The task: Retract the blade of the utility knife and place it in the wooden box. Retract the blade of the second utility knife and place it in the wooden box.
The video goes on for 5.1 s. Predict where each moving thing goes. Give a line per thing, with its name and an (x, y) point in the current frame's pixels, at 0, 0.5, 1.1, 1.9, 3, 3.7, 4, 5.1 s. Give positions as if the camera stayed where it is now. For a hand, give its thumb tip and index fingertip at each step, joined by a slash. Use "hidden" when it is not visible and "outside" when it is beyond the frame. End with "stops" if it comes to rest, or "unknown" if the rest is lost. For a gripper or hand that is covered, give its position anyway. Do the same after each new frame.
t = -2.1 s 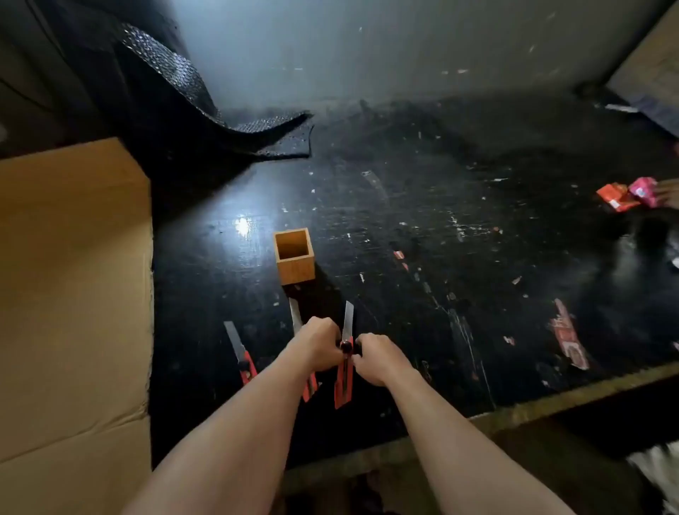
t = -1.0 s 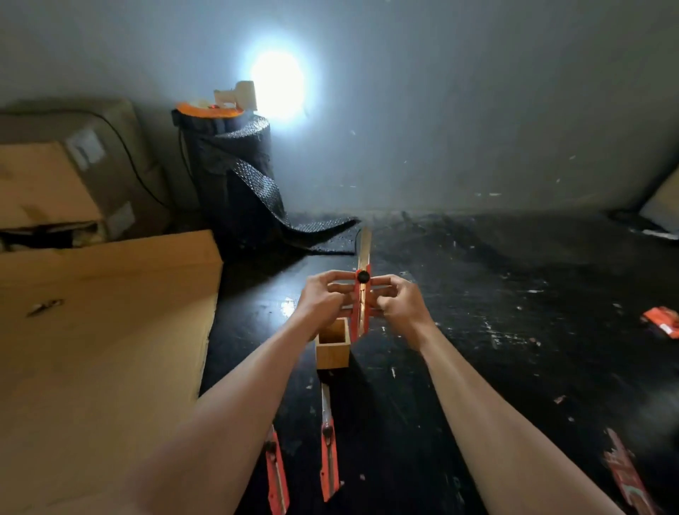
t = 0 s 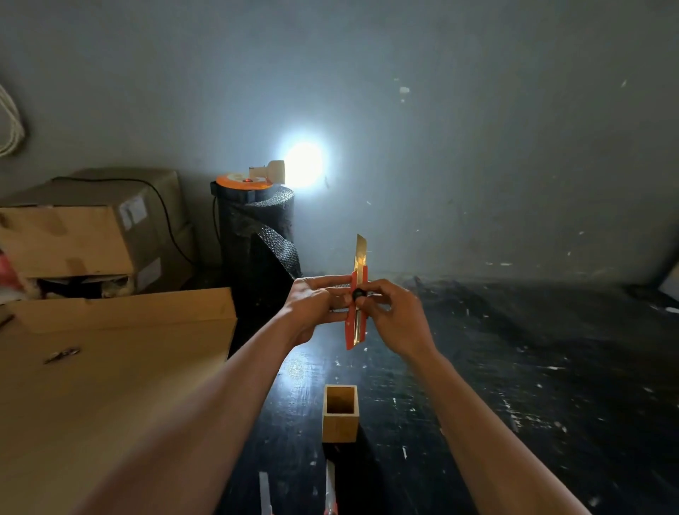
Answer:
red utility knife: (358, 297) (362, 299) (357, 298) (358, 294) (350, 322) (345, 369) (344, 375) (350, 391)
left hand: (347, 303)/(355, 283) (356, 291)/(360, 281) (349, 289)/(353, 279) (352, 286)/(357, 277) (347, 319)/(350, 308) (346, 409)/(323, 380) (343, 409)/(324, 379) outside
right hand: (361, 296)/(359, 289) (363, 299)/(362, 291) (354, 325)/(356, 312) (354, 324)/(360, 307) (352, 312)/(354, 307) (348, 374)/(347, 374) (351, 380)/(348, 379) outside

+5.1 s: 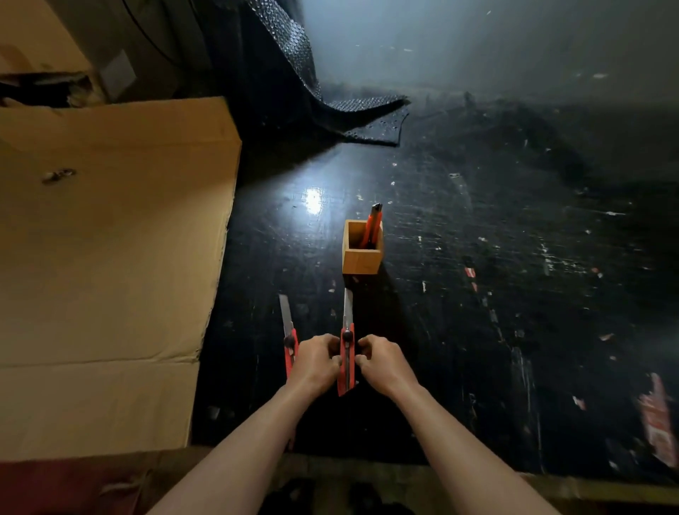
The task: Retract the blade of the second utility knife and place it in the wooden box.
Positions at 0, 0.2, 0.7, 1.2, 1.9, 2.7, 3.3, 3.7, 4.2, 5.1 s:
red utility knife: (347, 346) (350, 349) (363, 274) (388, 116) (410, 42) (413, 50) (415, 42) (408, 59) (399, 73) (375, 187)
left hand: (345, 356)/(345, 343) (346, 361)/(350, 346) (352, 290)/(356, 271) (368, 156)/(373, 124) (380, 90)/(396, 47) (388, 83)/(396, 45) (387, 80)/(396, 39) (381, 89)/(387, 48) (376, 100)/(384, 62) (357, 220)/(347, 199)
right hand: (359, 353)/(356, 341) (349, 363)/(347, 354) (362, 296)/(366, 279) (389, 124)/(398, 104) (403, 79)/(401, 57) (398, 121)/(403, 92) (393, 109)/(411, 82) (389, 119)/(409, 100) (384, 131)/(398, 119) (374, 174)/(384, 173)

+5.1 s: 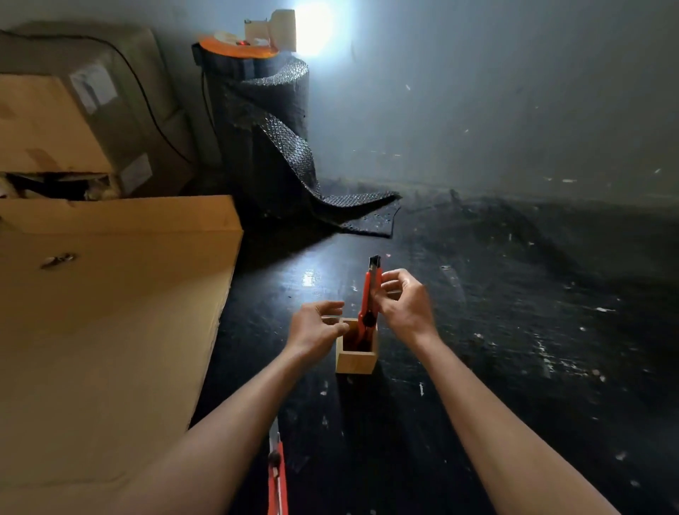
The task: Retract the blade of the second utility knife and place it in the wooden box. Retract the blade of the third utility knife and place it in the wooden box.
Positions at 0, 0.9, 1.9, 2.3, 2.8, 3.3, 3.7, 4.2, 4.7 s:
red utility knife: (369, 299) (351, 326) stops
red utility knife: (276, 470) (276, 470) (255, 506) (264, 508) (314, 418) (381, 299) (384, 243) (378, 237) (389, 225)
left hand: (351, 326)/(342, 302) (353, 353)/(342, 325) (269, 487)/(269, 471) (284, 501)/(283, 472) (321, 394)/(324, 368) (361, 295)/(371, 263) (366, 254)/(374, 216) (359, 241)/(366, 202) (363, 231)/(368, 193)
right hand: (368, 285)/(378, 282) (359, 314)/(358, 305) (282, 489)/(283, 481) (286, 496)/(288, 480) (333, 395)/(335, 379) (380, 263)/(386, 234) (382, 227)/(377, 216) (371, 258)/(374, 247) (369, 257)/(379, 240)

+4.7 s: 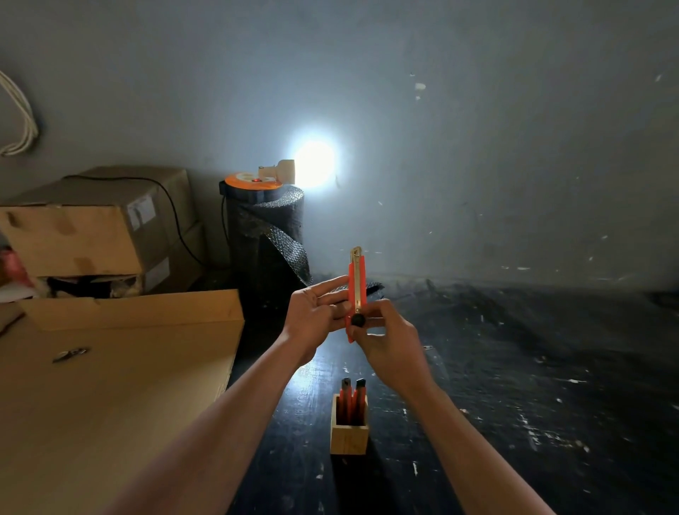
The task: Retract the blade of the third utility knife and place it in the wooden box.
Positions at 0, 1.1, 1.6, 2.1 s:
red utility knife: (356, 294) (359, 305) (362, 337) (360, 379)
left hand: (347, 307)/(349, 281) (352, 317)/(354, 291) (358, 349)/(360, 326) (347, 421)/(329, 391)
right hand: (352, 325)/(358, 313) (355, 337)/(356, 325) (365, 322)/(368, 310) (363, 372)/(366, 368)

